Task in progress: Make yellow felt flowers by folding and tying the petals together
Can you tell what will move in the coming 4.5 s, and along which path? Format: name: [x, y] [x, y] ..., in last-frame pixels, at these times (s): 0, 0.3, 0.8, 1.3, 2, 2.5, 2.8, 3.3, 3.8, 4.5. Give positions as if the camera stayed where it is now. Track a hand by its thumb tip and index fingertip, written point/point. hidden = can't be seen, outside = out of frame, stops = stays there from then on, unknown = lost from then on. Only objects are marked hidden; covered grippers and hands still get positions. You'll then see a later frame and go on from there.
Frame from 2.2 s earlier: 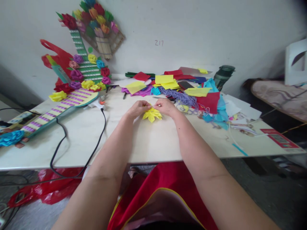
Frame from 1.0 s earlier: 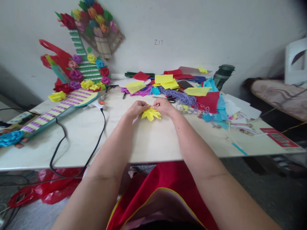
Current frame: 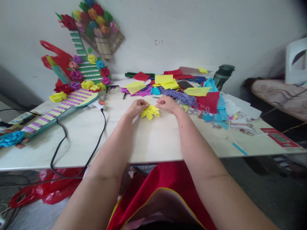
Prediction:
left hand: [150, 106]/[147, 107] [149, 106]/[146, 107] [151, 106]/[147, 107] [152, 107]/[148, 107] [152, 105]/[147, 107] [151, 99]/[147, 106] [151, 102]/[149, 105] [148, 105]/[148, 106] [149, 106]/[147, 108] [149, 108]/[148, 109]
right hand: [156, 106]/[158, 107] [156, 106]/[156, 107] [155, 106]/[155, 107] [155, 108]/[152, 109] [154, 107]/[150, 107] [154, 106]/[152, 109] [154, 106]/[154, 109] [155, 106]/[153, 109] [152, 108]/[151, 109] [153, 109]/[151, 110]

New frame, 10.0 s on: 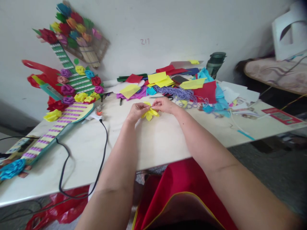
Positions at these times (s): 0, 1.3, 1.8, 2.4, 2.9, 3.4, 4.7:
yellow felt flower: [150, 113] [146, 113] [148, 113] [149, 112] [149, 113] [149, 112] [147, 105]
left hand: [152, 108]/[150, 109] [145, 110]/[147, 107] [147, 107]/[147, 106] [147, 107]/[149, 107] [149, 111]/[149, 107] [149, 107]/[148, 106] [145, 101]/[144, 101]
right hand: [152, 108]/[152, 108] [152, 107]/[150, 110] [153, 106]/[151, 109] [152, 106]/[150, 107] [151, 106]/[149, 106] [151, 106]/[149, 105] [153, 99]/[154, 102]

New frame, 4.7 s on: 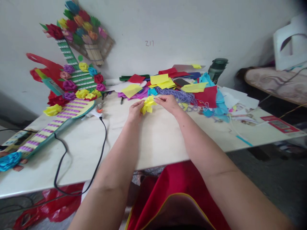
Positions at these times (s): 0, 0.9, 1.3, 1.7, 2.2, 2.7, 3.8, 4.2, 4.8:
yellow felt flower: [148, 105] [152, 114] [153, 116] [152, 114] [152, 114] [152, 116] stops
left hand: [146, 102]/[145, 101] [150, 103]/[151, 105] [156, 110]/[152, 110] [152, 108]/[148, 109] [153, 109]/[151, 108] [155, 110]/[153, 108] [153, 110]/[153, 110] [151, 108]/[151, 108] [151, 107]/[151, 108]
right hand: [154, 100]/[155, 103] [155, 106]/[160, 107] [153, 107]/[160, 109] [154, 100]/[157, 105] [155, 102]/[155, 105] [154, 105]/[152, 104] [155, 105]/[151, 104] stops

